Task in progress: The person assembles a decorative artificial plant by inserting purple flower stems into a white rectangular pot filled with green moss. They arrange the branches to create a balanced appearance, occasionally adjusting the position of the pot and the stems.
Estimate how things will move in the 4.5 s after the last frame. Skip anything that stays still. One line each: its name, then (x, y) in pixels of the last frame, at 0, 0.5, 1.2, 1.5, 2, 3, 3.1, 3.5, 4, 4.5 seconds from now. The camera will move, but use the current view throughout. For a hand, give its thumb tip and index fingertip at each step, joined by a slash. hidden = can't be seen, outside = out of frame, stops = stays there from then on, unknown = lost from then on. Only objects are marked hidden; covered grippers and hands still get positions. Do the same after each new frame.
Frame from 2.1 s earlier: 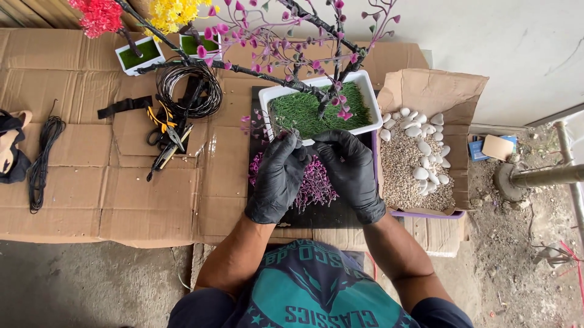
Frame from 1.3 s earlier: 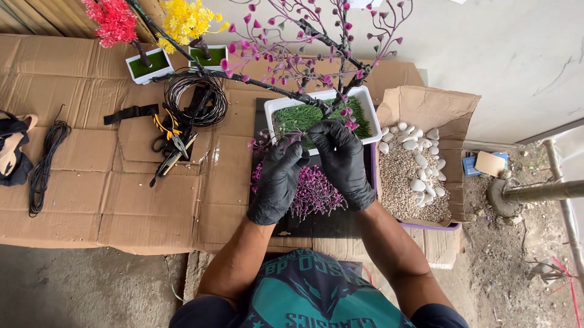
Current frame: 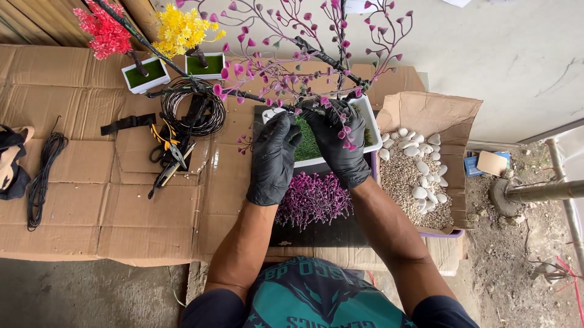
purple flower sprig: (256, 136) (258, 132) (258, 131) (258, 133) (258, 132) (270, 143) (272, 144) (275, 144) (278, 145) (284, 139)
left hand: (285, 120)/(284, 115) (290, 116)/(279, 111) (290, 114)/(279, 111) (290, 110)/(278, 108) (294, 117)/(277, 108) (303, 121)/(285, 121) (306, 121)/(288, 122) (304, 115)/(293, 119) (308, 127)/(288, 118) (272, 187)/(260, 178)
right hand: (298, 107)/(306, 99) (305, 108)/(315, 99) (307, 109)/(316, 98) (305, 109)/(315, 99) (306, 107)/(315, 95) (308, 111)/(316, 100) (309, 111)/(316, 101) (306, 113)/(315, 101) (311, 117)/(320, 99) (330, 203)/(335, 193)

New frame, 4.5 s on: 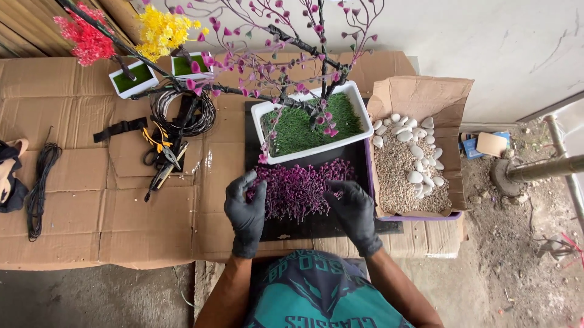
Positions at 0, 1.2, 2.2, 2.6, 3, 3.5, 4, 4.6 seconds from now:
purple flower sprig: hidden hidden (322, 205) (322, 204) (315, 216) (281, 229) (285, 209) (309, 216)
left hand: (264, 182)/(252, 174) (320, 211)/(317, 197) (325, 196)/(325, 195) (330, 197)/(329, 195) (323, 208)/(326, 208) (279, 224)/(288, 226) (280, 203)/(287, 207) (324, 237)/(326, 237)
right hand: (324, 194)/(328, 184) (343, 205)/(345, 205) (342, 208)/(344, 206) (337, 209)/(340, 207) (326, 218)/(332, 220) (355, 233)/(355, 247) (335, 206)/(333, 214) (298, 225)/(288, 198)

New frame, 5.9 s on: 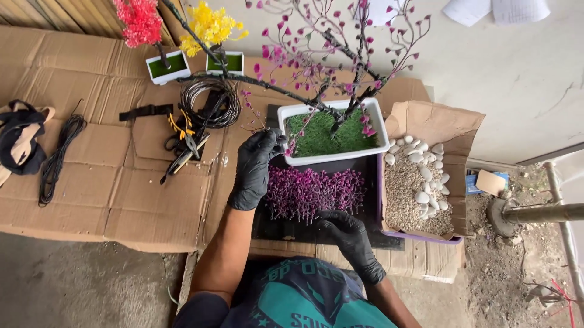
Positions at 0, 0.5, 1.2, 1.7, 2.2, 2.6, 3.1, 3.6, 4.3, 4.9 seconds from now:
purple flower sprig: (256, 115) (282, 77) (294, 90) (291, 88) (290, 94) (287, 96) (284, 96) (283, 84) (284, 88) (281, 83)
left hand: (277, 133)/(277, 129) (293, 98)/(290, 92) (294, 104)/(293, 86) (300, 102)/(299, 82) (301, 103)/(296, 86) (292, 104)/(285, 85) (291, 106)/(295, 90) (298, 96)/(312, 82) (287, 100)/(297, 91) (291, 102)/(298, 91)
right hand: (319, 220)/(319, 212) (325, 136)/(326, 125) (314, 108)/(316, 102) (313, 106)/(316, 103) (313, 106)/(313, 101) (316, 111)/(316, 107) (317, 110)/(318, 107) (317, 110)/(318, 109) (314, 113)/(315, 109) (313, 121)/(314, 117)

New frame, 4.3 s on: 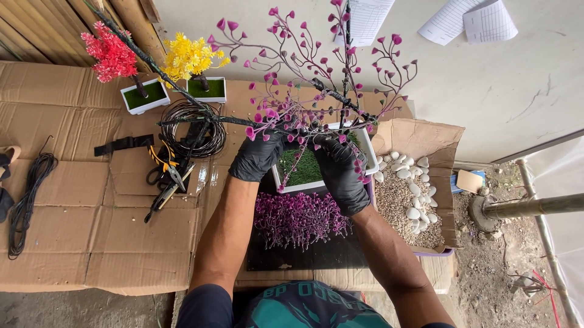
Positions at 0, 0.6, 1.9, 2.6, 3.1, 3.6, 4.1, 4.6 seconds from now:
purple flower sprig: (271, 118) (268, 113) (268, 108) stops
left hand: (276, 129)/(285, 120) (280, 131)/(285, 119) (285, 125)/(294, 119) (281, 133)/(289, 122) (279, 123)/(292, 120) (273, 123)/(292, 118) (270, 127)/(284, 122) (255, 99)/(268, 96)
right hand: (305, 146)/(306, 143) (304, 149)/(304, 146) (308, 143)/(310, 138) (310, 144)/(314, 138) (312, 144)/(315, 140) (312, 145)/(315, 139) (319, 147)/(326, 140) (320, 145)/(327, 137)

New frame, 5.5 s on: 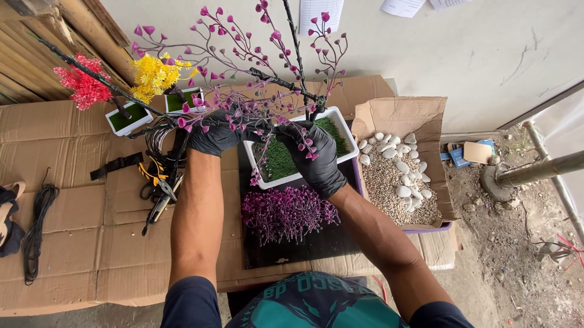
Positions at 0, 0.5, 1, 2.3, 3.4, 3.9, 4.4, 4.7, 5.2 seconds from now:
left hand: (232, 111)/(240, 109) (239, 128)/(241, 127) (224, 199)/(228, 194) (251, 252)/(235, 232) (258, 243)/(239, 224) (259, 241)/(238, 224) (233, 224)/(206, 211) (258, 172)/(240, 160) (262, 153)/(255, 147)
right hand: (278, 135)/(279, 127) (271, 143)/(273, 133) (267, 138)/(263, 136) (334, 244)/(347, 252) (337, 250)/(357, 256) (339, 248)/(357, 257) (330, 252)/(331, 253) (340, 144)/(353, 135) (346, 138)/(348, 138)

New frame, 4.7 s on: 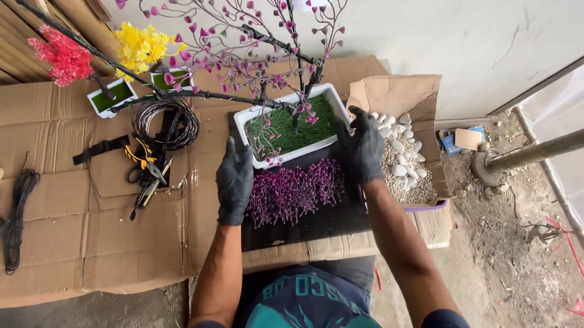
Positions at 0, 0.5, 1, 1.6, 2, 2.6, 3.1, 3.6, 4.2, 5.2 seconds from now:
left hand: (253, 150)/(234, 138) (257, 130)/(250, 125) (248, 116)/(246, 109) (246, 116)/(242, 114) (248, 113)/(246, 117) (244, 130)/(238, 123) (242, 129)/(237, 118) (228, 142)/(216, 131) (291, 184)/(302, 170) (313, 204)/(309, 193)
right hand: (337, 120)/(351, 110) (343, 115)/(345, 116) (337, 130)/(340, 129) (343, 127)/(344, 127) (343, 127)/(343, 129) (338, 119)/(343, 120) (333, 124)/(338, 122) (338, 161)/(340, 160) (320, 210)/(323, 204) (322, 204)/(322, 213)

